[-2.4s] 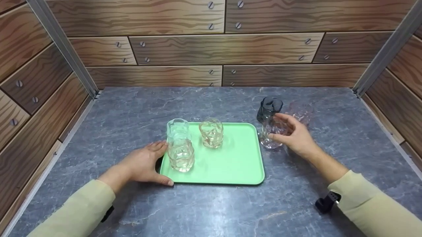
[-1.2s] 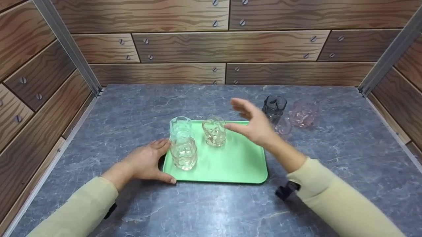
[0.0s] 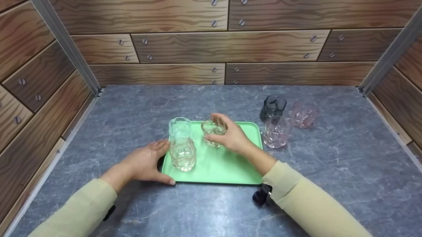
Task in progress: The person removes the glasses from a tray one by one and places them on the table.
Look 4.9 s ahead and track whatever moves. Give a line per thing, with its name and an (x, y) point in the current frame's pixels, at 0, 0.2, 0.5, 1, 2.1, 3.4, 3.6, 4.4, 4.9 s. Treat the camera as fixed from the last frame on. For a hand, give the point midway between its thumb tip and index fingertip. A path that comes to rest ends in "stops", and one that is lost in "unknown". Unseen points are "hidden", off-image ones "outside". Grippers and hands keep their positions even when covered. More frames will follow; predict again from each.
pink textured glass: (213, 133) (213, 133) (213, 133) (217, 137) (274, 114) (317, 130) (315, 132) (313, 135) (313, 135)
right hand: (214, 129) (214, 129) (215, 129) (217, 132) (273, 110) (319, 124) (318, 126) (314, 129) (314, 130)

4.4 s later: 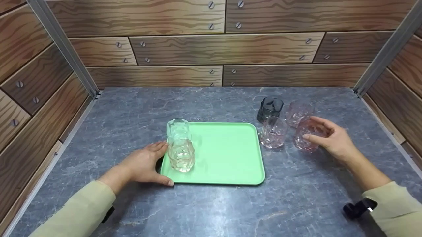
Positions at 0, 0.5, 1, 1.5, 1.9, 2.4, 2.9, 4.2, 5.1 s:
pink textured glass: (181, 155) (181, 155) (181, 155) (181, 155) (181, 155) (181, 155) (181, 155) (212, 150) (267, 148)
right hand: (311, 129) (310, 131) (322, 121) (272, 118) (218, 133) (193, 147) (187, 151) (218, 147) (271, 144)

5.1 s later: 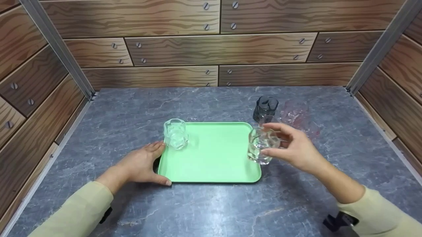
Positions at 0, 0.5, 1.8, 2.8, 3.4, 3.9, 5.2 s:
pink textured glass: (263, 145) (275, 152) (278, 159) stops
right hand: (267, 142) (278, 147) (281, 154) (282, 155) (274, 136) (211, 124) (179, 130)

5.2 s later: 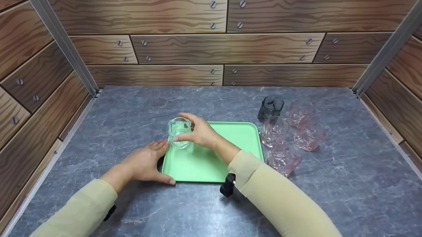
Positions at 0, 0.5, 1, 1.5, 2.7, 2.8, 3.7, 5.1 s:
clear textured glass: (180, 132) (182, 134) (191, 125) (224, 119) (312, 133) (316, 136) (321, 156) (316, 162)
right hand: (183, 129) (185, 130) (194, 123) (226, 116) (315, 130) (319, 133) (324, 152) (317, 158)

